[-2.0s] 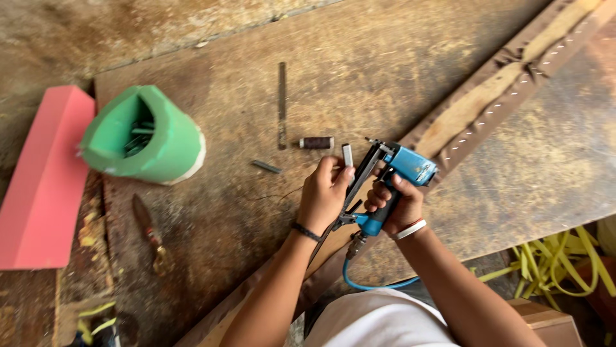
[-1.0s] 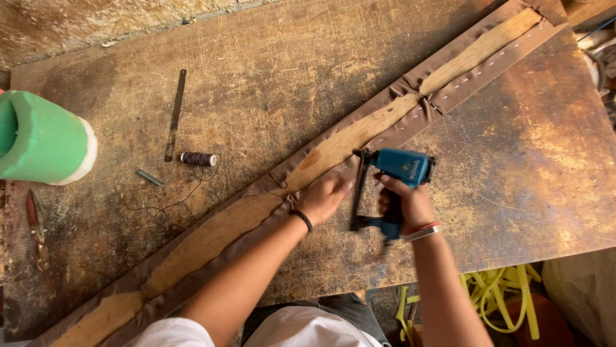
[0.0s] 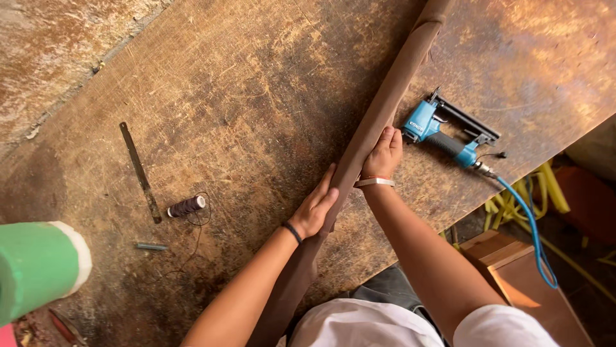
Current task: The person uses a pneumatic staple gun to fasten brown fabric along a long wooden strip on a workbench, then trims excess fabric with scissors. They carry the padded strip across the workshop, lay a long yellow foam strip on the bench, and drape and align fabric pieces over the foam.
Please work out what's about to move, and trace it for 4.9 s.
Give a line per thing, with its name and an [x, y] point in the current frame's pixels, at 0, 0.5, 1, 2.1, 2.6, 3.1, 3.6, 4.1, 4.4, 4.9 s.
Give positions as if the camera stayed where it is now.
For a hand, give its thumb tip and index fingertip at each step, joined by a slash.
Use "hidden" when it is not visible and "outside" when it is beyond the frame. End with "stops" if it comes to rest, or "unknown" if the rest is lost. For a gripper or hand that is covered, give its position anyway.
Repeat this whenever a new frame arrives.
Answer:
blue pneumatic staple gun: [448, 133] [448, 133] [442, 131] [371, 226] [436, 169] [449, 159] [449, 159] [423, 138] [419, 112] [397, 150]
long wooden strip covered in brown fabric: [348, 169] [351, 140] [355, 142] [332, 202] [338, 186] [369, 139] [372, 119] [363, 127] [363, 128] [356, 155]
left hand: [336, 190]/[331, 165] [350, 155]/[336, 128] [347, 164]/[334, 132] [324, 228]/[322, 178] [333, 224]/[319, 179] [364, 145]/[355, 120] [376, 128]/[367, 90] [359, 131]/[354, 87] [358, 135]/[356, 87] [353, 180]/[349, 118]
right hand: [392, 124]/[378, 132] [368, 114]/[362, 122] [428, 147]/[446, 119] [367, 238]/[382, 230] [415, 182]/[427, 155] [412, 85]/[396, 97] [391, 91]/[384, 100] [413, 155]/[428, 135] [404, 127]/[415, 119] [392, 167]/[408, 163]

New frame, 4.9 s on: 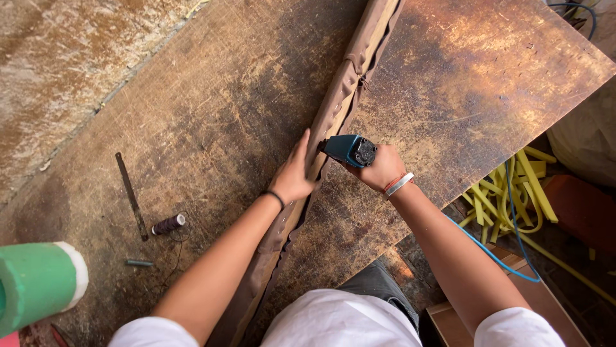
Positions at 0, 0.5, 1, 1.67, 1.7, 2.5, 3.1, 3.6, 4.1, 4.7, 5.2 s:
blue pneumatic staple gun: [349, 151] [338, 180] [404, 147] [404, 147] [404, 147] [390, 147] [315, 183] [302, 208] [374, 180] stops
long wooden strip covered in brown fabric: [316, 159] [306, 182] [344, 88] [279, 197] [277, 199] [277, 177] [274, 193] [274, 199] [284, 208] [288, 203] [282, 199]
left hand: [314, 182]/[304, 126] [294, 204]/[293, 158] [337, 120]/[333, 77] [258, 224]/[268, 201] [259, 222]/[268, 198] [267, 206]/[260, 167] [269, 210]/[263, 170] [265, 216]/[261, 171] [309, 174]/[296, 139] [294, 212]/[286, 177] [276, 218]/[267, 178]
right hand: [344, 167]/[362, 163] [337, 195]/[356, 192] [345, 164]/[347, 163] [304, 172]/[297, 180] [302, 172]/[296, 180] [359, 163]/[383, 133] [300, 205]/[327, 208] [300, 226]/[317, 219] [300, 199]/[293, 211] [302, 193]/[295, 195] [340, 198]/[369, 166]

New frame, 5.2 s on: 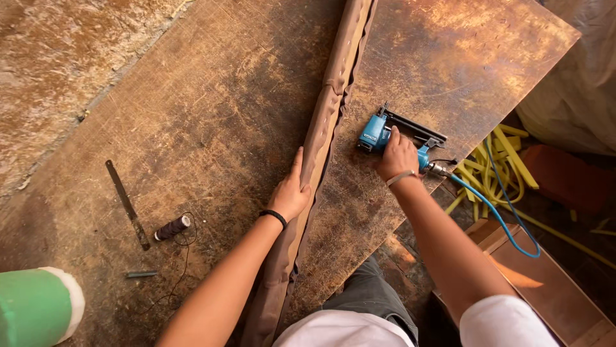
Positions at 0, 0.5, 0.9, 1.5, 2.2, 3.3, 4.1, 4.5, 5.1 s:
blue pneumatic staple gun: [397, 138] [348, 148] [337, 179] [384, 158] [384, 158] [316, 213] [297, 277] [369, 175] [386, 163]
long wooden strip covered in brown fabric: [314, 164] [310, 171] [309, 174] [298, 212] [307, 216] [288, 209] [277, 244] [285, 205] [317, 182]
left hand: [309, 185]/[297, 143] [307, 187]/[294, 147] [305, 192]/[295, 145] [293, 244]/[282, 212] [329, 203]/[319, 172] [283, 239]/[268, 202] [267, 290]/[257, 243] [272, 252]/[263, 218] [315, 198]/[305, 170]
right hand: [368, 159]/[395, 122] [345, 163]/[363, 161] [336, 194]/[358, 190] [345, 183]/[352, 166] [312, 208]/[308, 209] [313, 231]/[330, 221] [305, 294]/[315, 280] [362, 191]/[367, 161] [326, 188]/[319, 199]

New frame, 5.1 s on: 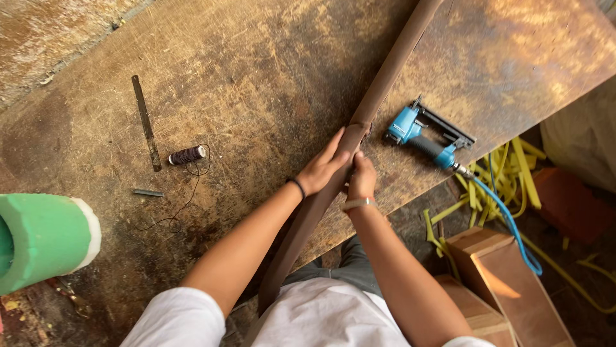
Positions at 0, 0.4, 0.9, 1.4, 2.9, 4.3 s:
blue pneumatic staple gun: [428, 135] [428, 135] [428, 135] [394, 131] [431, 133] [431, 133]
long wooden strip covered in brown fabric: [352, 140] [344, 153] [345, 129] [338, 132] [359, 124] [341, 130]
left hand: [350, 153]/[342, 126] [325, 196]/[321, 165] [326, 171]/[318, 134] [319, 172]/[315, 129] [343, 157]/[350, 111] [312, 187]/[306, 149]
right hand: [359, 148]/[349, 158] [362, 148]/[353, 152] [342, 140]/[338, 145] [392, 148]/[407, 128] [357, 165]/[353, 165] [326, 155]/[320, 161]

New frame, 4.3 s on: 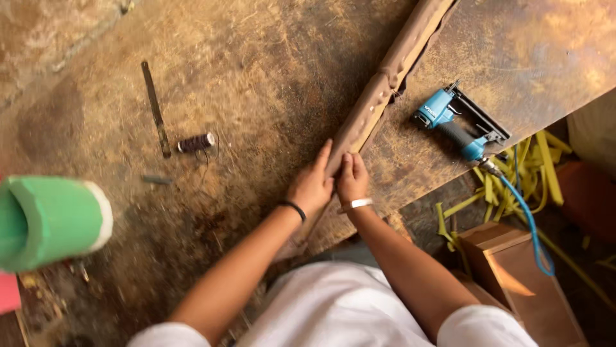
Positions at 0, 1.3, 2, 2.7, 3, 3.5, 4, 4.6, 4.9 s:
blue pneumatic staple gun: [460, 121] [353, 198] [318, 248] [413, 186] [422, 155] [301, 162] [274, 175] stops
long wooden strip covered in brown fabric: [364, 118] [361, 129] [351, 153] [391, 88] [382, 81] [281, 168] [256, 199] stops
large brass-handled scissors: [74, 272] [74, 272] [74, 272] [74, 272] [74, 272] [74, 272] [74, 272] [63, 292] [84, 304]
left hand: [331, 178]/[326, 138] [319, 198]/[314, 158] [279, 225]/[290, 196] [354, 166]/[340, 131] [309, 194]/[299, 159] [207, 271]/[194, 262] [108, 274]/[98, 274] [59, 284]/[71, 284] [89, 300]/[107, 301]
right hand: [347, 145]/[341, 151] [351, 212]/[365, 205] [331, 264]/[328, 240] [400, 196]/[412, 192] [409, 168]/[425, 166] [321, 178]/[303, 146] [232, 210]/[228, 201] [160, 283]/[171, 271] [125, 329]/[126, 316]

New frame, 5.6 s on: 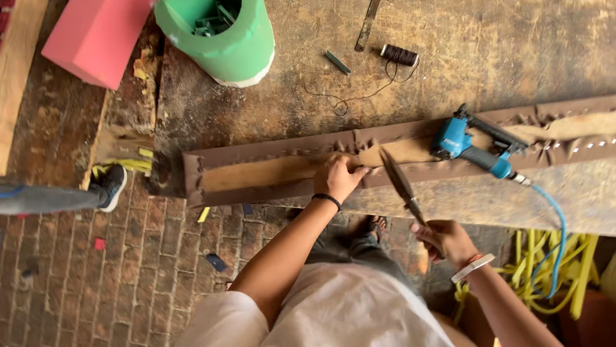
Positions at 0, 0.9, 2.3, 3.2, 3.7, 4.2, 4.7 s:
blue pneumatic staple gun: [478, 144] [478, 144] [496, 155] [538, 144] stops
large brass-handled scissors: [412, 202] [399, 185] [526, 228] [559, 204] [560, 203] [543, 190] [589, 194]
left hand: [365, 170]/[345, 165] [344, 159]/[341, 160] [510, 171]/[512, 165] [519, 140]/[515, 140] [518, 136]/[517, 130] [519, 120]/[518, 124] [545, 170]/[542, 169]
right hand: [413, 229]/[419, 243] [405, 206]/[419, 214] [513, 248]/[496, 263] [552, 224]/[548, 244] [554, 221]/[549, 241] [544, 207]/[536, 230] [580, 212]/[569, 231]

